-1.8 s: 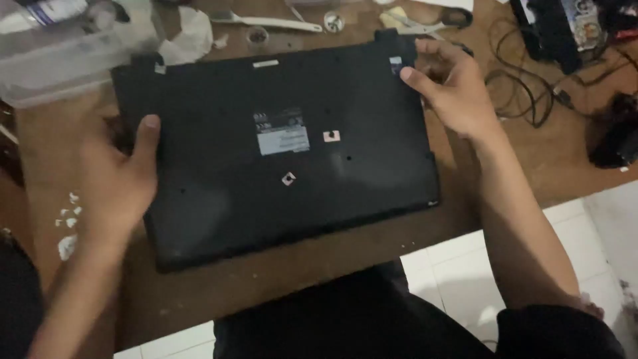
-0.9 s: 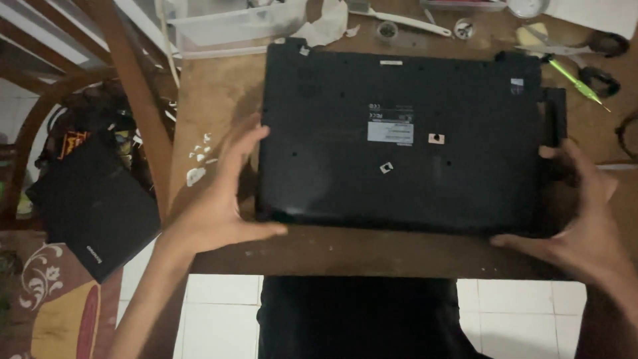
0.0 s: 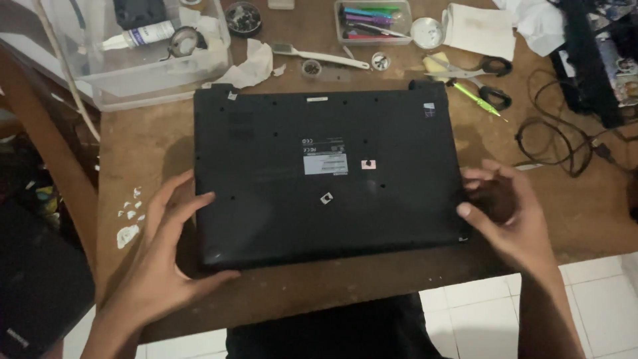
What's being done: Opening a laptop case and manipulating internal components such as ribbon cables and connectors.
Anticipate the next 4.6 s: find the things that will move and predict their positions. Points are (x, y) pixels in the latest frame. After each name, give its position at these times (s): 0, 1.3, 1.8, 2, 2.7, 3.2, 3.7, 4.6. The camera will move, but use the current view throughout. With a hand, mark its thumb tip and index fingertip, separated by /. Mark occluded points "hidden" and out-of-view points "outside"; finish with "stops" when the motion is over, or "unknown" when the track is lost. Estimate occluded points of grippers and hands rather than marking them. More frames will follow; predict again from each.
left hand: (236, 274)/(212, 196) (211, 208)/(187, 182) (207, 206)/(185, 170) (221, 237)/(185, 178) (242, 274)/(223, 201) (242, 272)/(231, 214) (219, 223)/(190, 182) (322, 264)/(330, 189)
right hand: (465, 208)/(483, 166) (440, 175)/(465, 187) (476, 187)/(471, 197) (452, 257)/(461, 195) (454, 255)/(472, 205) (459, 257)/(475, 197) (490, 172)/(484, 166) (353, 27)/(377, 14)

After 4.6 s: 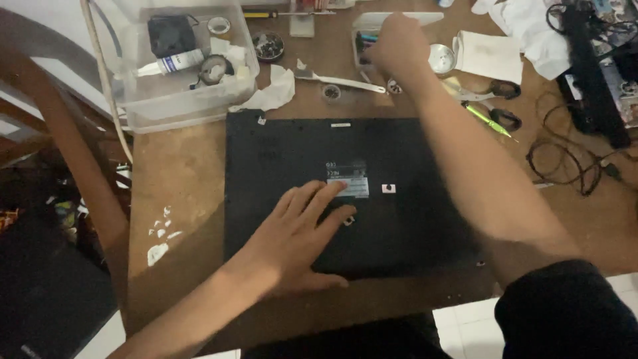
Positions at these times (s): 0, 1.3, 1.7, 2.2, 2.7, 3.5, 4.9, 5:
left hand: (344, 283)/(352, 209) (372, 172)/(348, 116) stops

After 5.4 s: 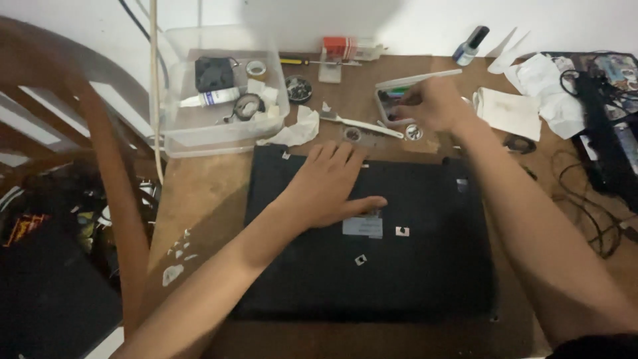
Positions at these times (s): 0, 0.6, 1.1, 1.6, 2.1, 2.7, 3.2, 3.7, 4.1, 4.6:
small blue plastic pry pick: hidden hidden hidden (479, 176) (501, 260) (512, 306) (512, 321) (512, 317) (512, 311) (512, 318)
left hand: (386, 204)/(363, 155) (405, 165)/(380, 130) (411, 154)/(398, 126) (425, 255)/(420, 192) (496, 235)/(486, 225) (498, 236)/(492, 219) (503, 234)/(489, 217) (509, 233)/(494, 215) (506, 232)/(493, 214) (505, 231)/(486, 217)
right hand: (394, 112)/(402, 107) (388, 113)/(409, 107) (393, 106)/(403, 116) (479, 167)/(484, 169) (512, 264)/(507, 247) (523, 317)/(517, 298) (522, 325)/(517, 309) (517, 321)/(512, 314) stops

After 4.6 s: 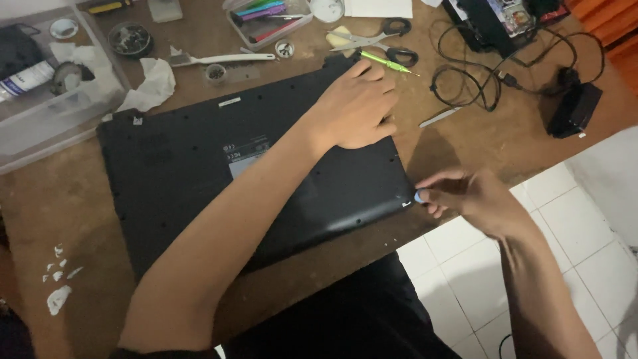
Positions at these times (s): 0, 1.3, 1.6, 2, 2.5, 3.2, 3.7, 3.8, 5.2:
small blue plastic pry pick: (420, 196) (422, 186) (418, 185) (419, 187) (421, 195) (418, 203) (414, 193) (416, 192) (415, 182)
left hand: (395, 118)/(377, 112) (405, 132)/(373, 127) (404, 129)/(372, 122) (405, 128)/(371, 116) (401, 127)/(367, 124) (395, 122)/(360, 123) (398, 123)/(363, 119) (404, 132)/(367, 124) (401, 167)/(394, 165)
right hand: (423, 197)/(417, 192) (430, 199)/(419, 185) (424, 182)/(418, 194) (423, 185)/(417, 197) (423, 193)/(420, 208) (421, 199)/(416, 213) (418, 191)/(415, 193) (419, 191)/(416, 192) (420, 182)/(417, 179)

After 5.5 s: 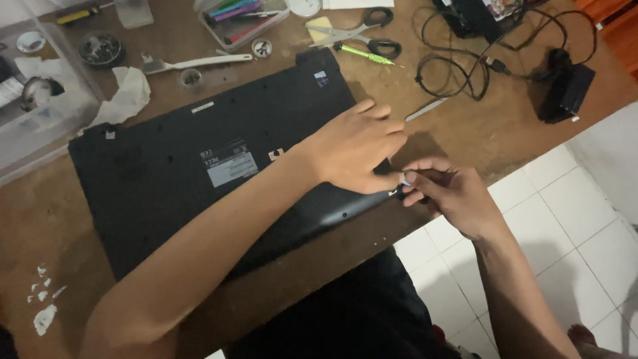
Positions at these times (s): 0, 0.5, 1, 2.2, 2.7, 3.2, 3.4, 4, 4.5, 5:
black laptop with stickers on its underside: (234, 175) (234, 175) (234, 175) (234, 175) (234, 175) (234, 175) (234, 175) (234, 175) (237, 186) (228, 191)
small blue plastic pry pick: (405, 178) (405, 184) (404, 177) (404, 184) (403, 181) (396, 202) (401, 197) (399, 205) (388, 210) (334, 240)
left hand: (402, 182)/(383, 158) (398, 155)/(389, 152) (401, 156)/(388, 155) (412, 158)/(385, 161) (414, 160)/(383, 162) (416, 154)/(381, 161) (412, 157)/(381, 159) (259, 165)/(254, 150) (146, 214)/(113, 167) (90, 215)/(64, 176)
right hand: (408, 180)/(404, 176) (408, 180)/(411, 178) (402, 171)/(401, 166) (405, 181)/(400, 172) (404, 184)/(399, 173) (399, 202)/(412, 211) (404, 195)/(412, 193) (404, 199)/(405, 202) (392, 205)/(391, 211) (336, 232)/(336, 239)

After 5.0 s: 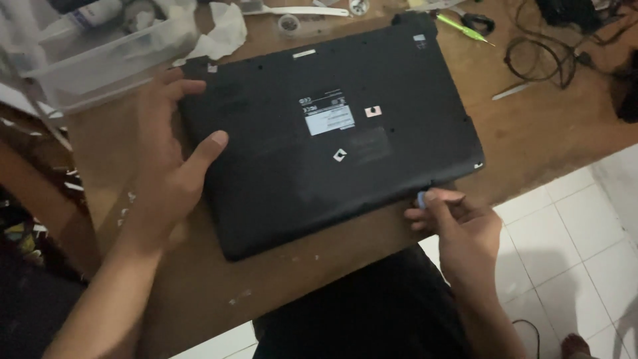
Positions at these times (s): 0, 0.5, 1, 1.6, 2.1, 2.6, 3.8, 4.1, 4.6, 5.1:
small blue plastic pry pick: (423, 199) (344, 230) (269, 254) (188, 233) (193, 246) (201, 243) (209, 257) (208, 257) hidden hidden
left hand: (220, 132)/(202, 88) (199, 131)/(184, 94) (160, 121)/(151, 89) (136, 98)/(129, 71) (148, 102)/(127, 67) (132, 101)/(117, 60) (180, 113)/(145, 70) (173, 126)/(166, 96) (178, 128)/(157, 86) (189, 134)/(168, 90)
right hand: (428, 192)/(424, 199) (346, 222)/(349, 224) (270, 250)/(274, 250) (195, 231)/(191, 236) (188, 253)/(199, 256) (195, 242)/(201, 256) (201, 257)/(212, 267) (206, 261)/(217, 264) (221, 245)/(232, 238) (233, 244)/(237, 232)

